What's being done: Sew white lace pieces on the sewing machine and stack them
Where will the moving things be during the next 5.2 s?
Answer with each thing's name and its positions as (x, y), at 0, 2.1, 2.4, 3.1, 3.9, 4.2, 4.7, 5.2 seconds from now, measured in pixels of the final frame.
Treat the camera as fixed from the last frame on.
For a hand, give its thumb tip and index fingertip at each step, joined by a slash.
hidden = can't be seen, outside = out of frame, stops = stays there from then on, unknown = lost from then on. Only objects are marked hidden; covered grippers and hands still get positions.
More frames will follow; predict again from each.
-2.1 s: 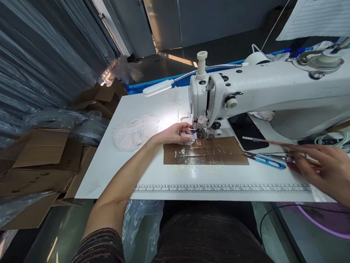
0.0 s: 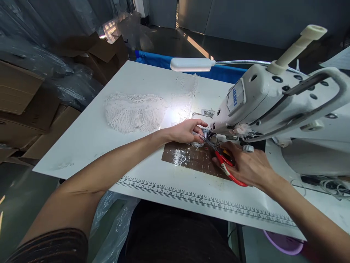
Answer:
red and yellow handled scissors: (223, 159) hidden (327, 210) hidden hidden hidden hidden hidden
white lace piece with strap: (197, 137) (188, 125) (183, 127) (172, 116) (174, 114) (174, 117) (176, 118) (179, 129)
left hand: (205, 145)/(210, 130) (188, 102)/(184, 98) (185, 105)/(176, 104) (164, 94)/(155, 92) (162, 99)/(154, 93) (165, 105)/(161, 97) (165, 98)/(159, 100) (181, 128)/(177, 123)

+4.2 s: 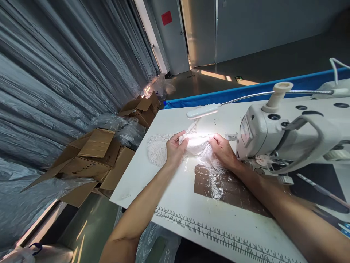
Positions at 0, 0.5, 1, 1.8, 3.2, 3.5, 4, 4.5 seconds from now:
white lace piece with strap: (200, 148) (201, 149) (206, 158) (198, 156) (200, 155) (198, 155) (202, 153) (201, 150)
left hand: (190, 139)/(186, 133) (189, 135)/(185, 136) (208, 158)/(203, 154) (186, 140)/(187, 140) (188, 144)/(188, 136) (186, 142)/(188, 137) (185, 145)/(185, 149) (185, 144)/(182, 145)
right hand: (209, 137)/(214, 145) (214, 136)/(219, 145) (202, 145)/(203, 141) (203, 145)/(208, 150) (206, 143)/(214, 148) (202, 146)/(207, 146) (211, 145)/(211, 144) (210, 147)/(211, 147)

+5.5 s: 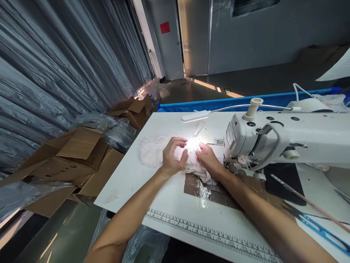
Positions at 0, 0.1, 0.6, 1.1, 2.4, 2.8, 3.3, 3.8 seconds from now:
white lace piece with strap: (195, 161) (190, 160) (187, 152) (188, 154) (191, 157) (191, 158) (190, 160) (192, 161)
left hand: (189, 152)/(188, 150) (184, 141)/(184, 142) (178, 136)/(172, 126) (177, 137)/(173, 134) (185, 146)/(181, 139) (187, 145)/(183, 139) (187, 145)/(183, 141) (190, 149)/(185, 142)
right hand: (195, 155)/(194, 153) (192, 159)/(188, 155) (193, 153)/(190, 146) (194, 147)/(198, 153) (196, 142)/(199, 153) (196, 144)/(197, 154) (193, 153)/(194, 154) (193, 152)/(194, 154)

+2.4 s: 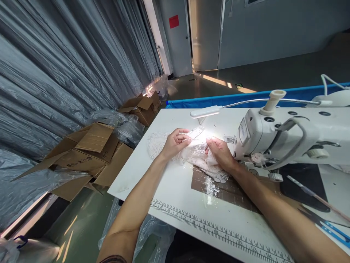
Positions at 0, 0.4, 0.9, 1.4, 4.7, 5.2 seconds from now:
white lace piece with strap: (200, 153) (199, 154) (199, 156) (200, 157) (219, 140) (221, 139)
left hand: (193, 142)/(190, 134) (196, 141)/(192, 135) (195, 141)/(192, 137) (199, 145)/(193, 138) (224, 162)/(228, 154) (162, 134)/(164, 130)
right hand: (205, 138)/(208, 149) (205, 140)/(205, 150) (201, 149)/(202, 150) (201, 148)/(203, 151) unknown

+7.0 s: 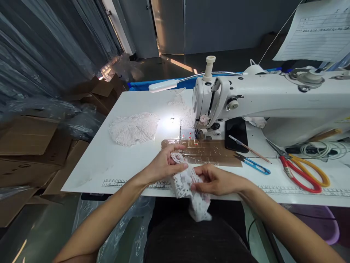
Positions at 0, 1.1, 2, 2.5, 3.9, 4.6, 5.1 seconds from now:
white lace panel: (189, 187) (182, 154) (181, 154) (182, 153) (181, 153) (183, 157) (186, 154)
left hand: (190, 166)/(186, 149) (185, 153)/(182, 137) (179, 148)/(175, 138) (180, 148)/(175, 137) (180, 152)/(174, 136) (189, 154)/(192, 147) (193, 151)/(195, 142)
right hand: (192, 194)/(199, 192) (190, 146)/(188, 145) (196, 147)/(191, 140) (200, 149)/(191, 146) (200, 157)/(190, 154) (200, 157)/(190, 154) (201, 156)/(192, 150)

